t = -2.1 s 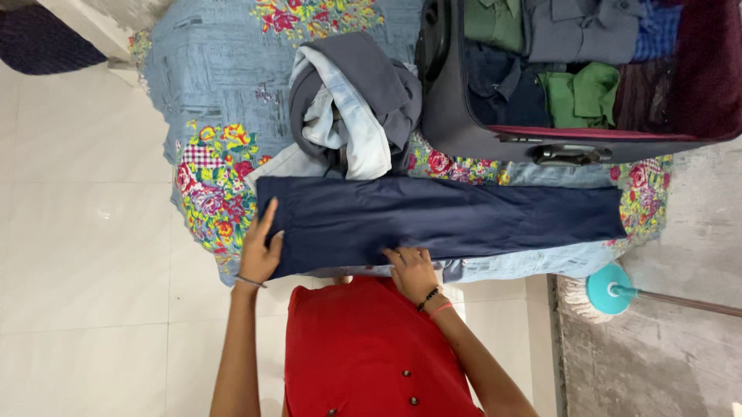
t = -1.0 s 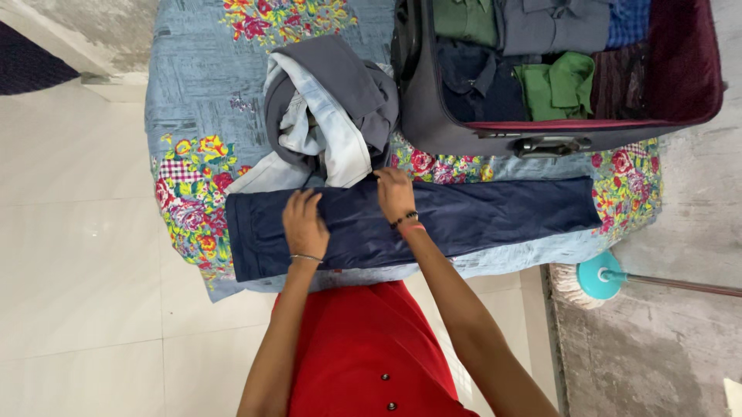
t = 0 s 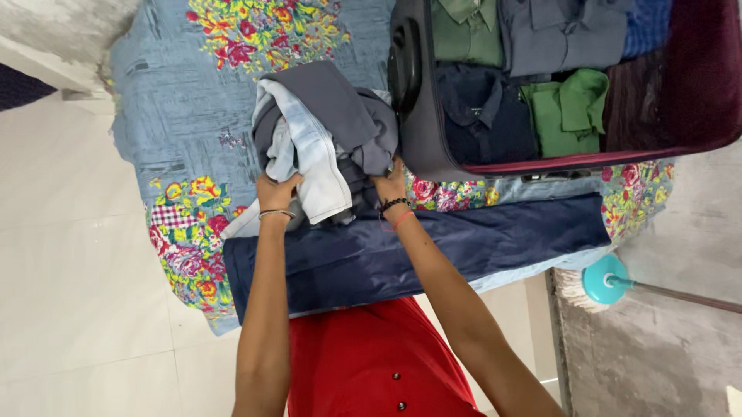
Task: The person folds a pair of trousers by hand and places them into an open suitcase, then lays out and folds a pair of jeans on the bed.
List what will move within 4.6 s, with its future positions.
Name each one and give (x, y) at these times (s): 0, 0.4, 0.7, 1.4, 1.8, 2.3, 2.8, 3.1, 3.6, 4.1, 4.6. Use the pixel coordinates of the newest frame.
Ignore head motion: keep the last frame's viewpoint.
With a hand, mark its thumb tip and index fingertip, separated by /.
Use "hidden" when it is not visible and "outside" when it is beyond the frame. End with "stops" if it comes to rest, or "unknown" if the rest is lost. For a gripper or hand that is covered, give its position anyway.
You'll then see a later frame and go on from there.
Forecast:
navy blue trousers: (400, 257) (400, 257) (400, 257) (388, 249) (397, 238) (397, 238) (397, 238) (397, 238) (397, 238) (397, 238) (404, 234)
bundle of light blue jeans and grey trousers: (325, 139) (301, 65) (285, 80) stops
left hand: (301, 177)/(287, 168) (276, 95)/(246, 57) (270, 151)/(249, 131) (288, 252)/(271, 226) (282, 254)/(269, 230) (277, 262)/(256, 237) (324, 281)/(311, 251) (345, 279)/(331, 251) (414, 271)/(414, 250) (467, 213)/(469, 195) (471, 197)/(469, 195)
right hand: (367, 174)/(393, 150) (357, 106)/(373, 76) (341, 151)/(345, 128) (359, 191)/(365, 193) (351, 215)/(348, 199) (355, 296)/(346, 268) (378, 292)/(377, 261) (464, 269)/(487, 253) (462, 268)/(470, 242) (508, 238)/(517, 214) (593, 201)/(609, 186)

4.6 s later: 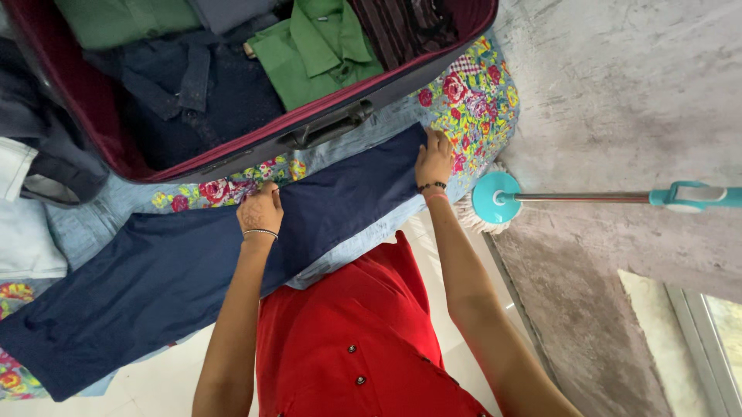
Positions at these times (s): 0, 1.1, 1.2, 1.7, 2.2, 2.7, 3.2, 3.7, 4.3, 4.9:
navy blue trousers: (220, 255) (223, 250) (224, 251) (225, 258) (181, 273) (182, 276) (148, 304) (135, 308) stops
left hand: (276, 191)/(274, 190) (363, 210)/(365, 199) (370, 204)/(371, 192) (340, 196)/(341, 187) (266, 226)/(266, 211) (138, 293)/(120, 269) (72, 355)/(40, 331) (27, 378)/outside (31, 377)/outside (5, 367)/outside
right hand: (421, 148)/(430, 127) (408, 167)/(427, 157) (408, 167)/(420, 160) (349, 233)/(344, 212) (337, 237)/(333, 219) (246, 304)/(226, 283) (229, 318)/(205, 303) (253, 307)/(240, 297) (257, 309)/(249, 296) (224, 235)/(208, 225)

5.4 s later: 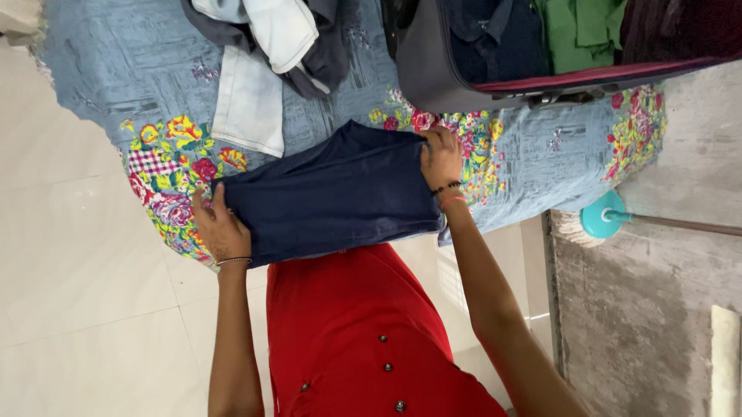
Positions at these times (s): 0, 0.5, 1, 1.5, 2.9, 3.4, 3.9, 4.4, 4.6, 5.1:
left hand: (231, 212)/(224, 185) (384, 170)/(393, 156) (430, 133)/(423, 130) (440, 143)/(420, 129) (393, 180)/(400, 157) (363, 160)/(354, 129) (334, 189)/(323, 157) (262, 233)/(229, 212) (249, 240)/(224, 233) (242, 243)/(235, 250)
right hand: (425, 149)/(423, 137) (459, 227)/(455, 206) (453, 224)/(456, 214) (455, 225)/(457, 218) (407, 195)/(415, 168) (407, 168)/(426, 140) (396, 177)/(411, 147) (344, 250)/(337, 222) (331, 250)/(325, 231) (335, 242)/(328, 236)

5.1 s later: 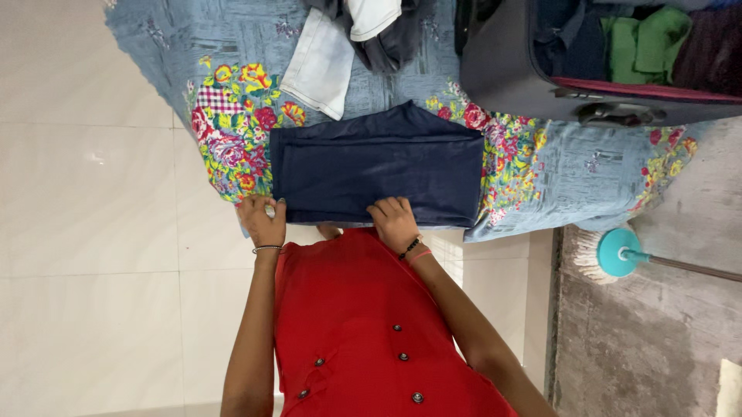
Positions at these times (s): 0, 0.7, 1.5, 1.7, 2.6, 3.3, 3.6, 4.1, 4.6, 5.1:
navy blue trousers: (378, 170) (376, 169) (385, 166) (380, 169) (352, 168) (351, 170) (350, 172) (337, 175) (314, 163) (298, 169)
left hand: (283, 198)/(275, 203) (290, 142)/(277, 149) (334, 185)/(316, 148) (371, 185)/(361, 154) (376, 157)/(391, 153) (355, 188)/(346, 160) (376, 189)/(371, 163) (358, 173)/(354, 154) (275, 186)/(289, 175) (274, 204)/(262, 196)
right hand: (374, 214)/(369, 207) (372, 224)/(365, 209) (448, 204)/(466, 182) (461, 190)/(484, 173) (392, 180)/(405, 147) (396, 178)/(404, 157) (411, 187)/(425, 174) (381, 182)/(397, 145) (288, 180)/(302, 135) (310, 165)/(314, 135)

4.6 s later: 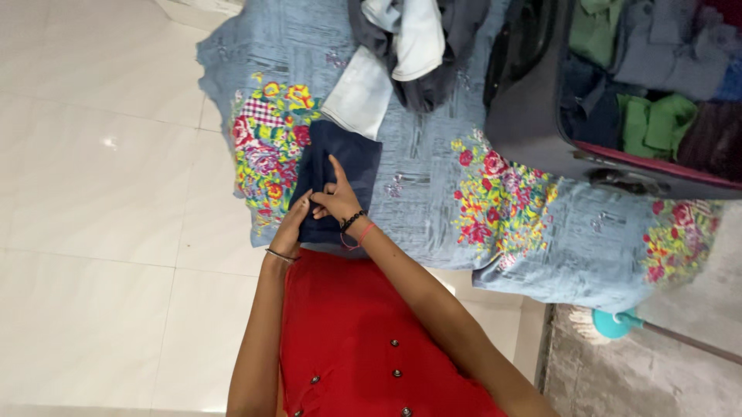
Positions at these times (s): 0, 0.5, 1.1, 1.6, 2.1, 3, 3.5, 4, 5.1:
navy blue trousers: (340, 185) (324, 188) (328, 193) (364, 135) (355, 190) (355, 194) (355, 196) (355, 199) (488, 208)
left hand: (300, 200)/(314, 192) (294, 218)/(284, 208) (293, 218)/(284, 202) (316, 192)/(314, 180) (328, 203)/(321, 202) (318, 201)/(295, 182) (330, 181)/(315, 174) (328, 197)/(297, 195) (451, 198)/(443, 180)
right hand: (314, 197)/(333, 158) (336, 186)/(346, 160) (345, 191)/(344, 178) (382, 157)/(381, 127) (359, 229)/(353, 196) (410, 196)/(422, 186) (397, 181)/(411, 173) (399, 190)/(412, 202) (546, 224)/(546, 205)

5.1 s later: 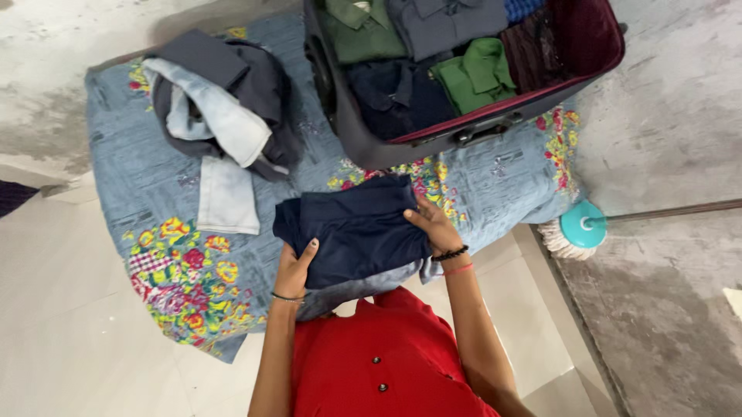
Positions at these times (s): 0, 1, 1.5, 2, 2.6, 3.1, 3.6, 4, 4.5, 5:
navy blue trousers: (351, 229) (421, 90) (414, 99) stops
left hand: (314, 241)/(307, 225) (390, 86)/(379, 89) (382, 101)/(367, 88) (417, 106)/(405, 55) (407, 152)/(392, 90) (402, 158)/(390, 94) (385, 96)/(383, 96) (300, 123)/(307, 118) (210, 144)/(210, 137) (213, 132)/(191, 111)
right hand: (405, 214)/(403, 195) (460, 75)/(453, 68) (452, 89)/(451, 71) (449, 97)/(449, 48) (437, 136)/(420, 90) (434, 137)/(416, 94) (413, 128)/(394, 94) (342, 141)/(308, 125) (262, 179)/(228, 149) (249, 116)/(228, 77)

